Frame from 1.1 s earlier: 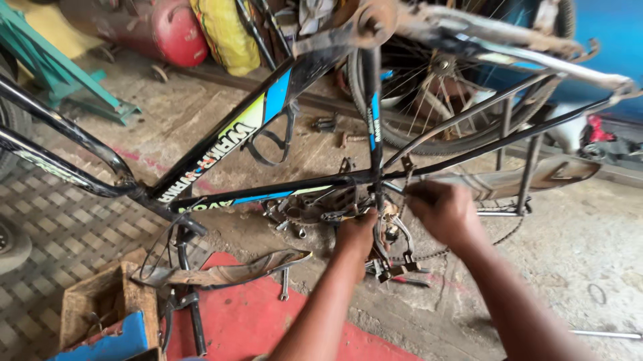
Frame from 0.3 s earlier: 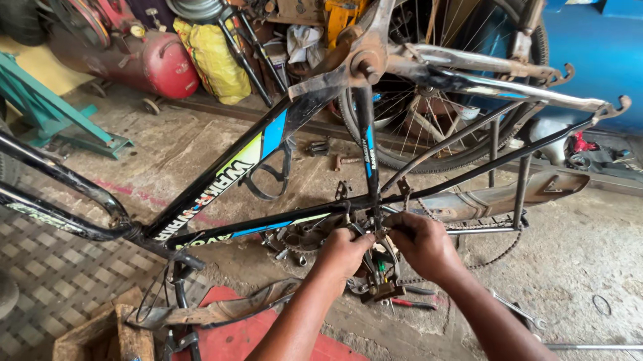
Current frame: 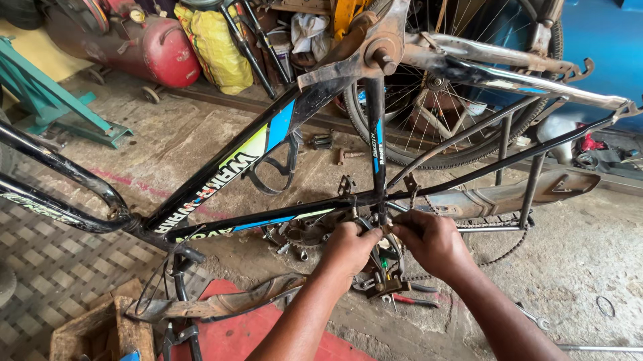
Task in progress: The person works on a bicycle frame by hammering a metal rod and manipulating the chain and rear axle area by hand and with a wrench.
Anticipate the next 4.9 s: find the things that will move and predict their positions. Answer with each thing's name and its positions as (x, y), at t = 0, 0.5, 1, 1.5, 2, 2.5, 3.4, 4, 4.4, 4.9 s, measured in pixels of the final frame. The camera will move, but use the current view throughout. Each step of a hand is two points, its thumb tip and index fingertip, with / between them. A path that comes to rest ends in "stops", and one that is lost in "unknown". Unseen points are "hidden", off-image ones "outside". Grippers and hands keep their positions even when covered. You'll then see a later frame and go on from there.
left hand: (379, 233)/(373, 245) (381, 233)/(375, 246) (381, 230)/(370, 239) (374, 229)/(375, 239) (355, 207)/(356, 211) (253, 179)/(262, 184) (242, 171)/(253, 175) (244, 173)/(255, 178) (178, 171)/(178, 180) (55, 222)/(50, 225)
right hand: (397, 230)/(396, 221) (415, 207)/(410, 208) (391, 226)/(394, 218) (385, 216)/(393, 221) (397, 202)/(408, 202) (445, 189)/(451, 181) (464, 167)/(457, 158) (533, 155)/(510, 154) (474, 126)/(460, 126) (390, 153)/(390, 152)

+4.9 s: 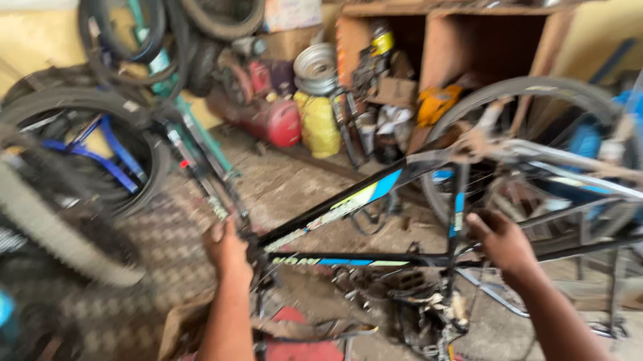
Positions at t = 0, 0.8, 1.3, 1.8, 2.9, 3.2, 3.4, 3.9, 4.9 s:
rusty curved short mudguard: (377, 268) (377, 268) (290, 325) (305, 337) (470, 250) (418, 236) (397, 239) (478, 265) hidden
left hand: (234, 220)/(227, 222) (241, 236)/(212, 238) outside outside (413, 280)/(417, 261) (418, 270)/(412, 248) (446, 266)/(442, 242) outside unknown
right hand: (471, 221)/(471, 221) (454, 210)/(466, 206) (453, 214)/(464, 211) (448, 230)/(467, 213) (507, 254)/(525, 243) (452, 256)/(472, 213) (462, 263)/(480, 220) outside unknown

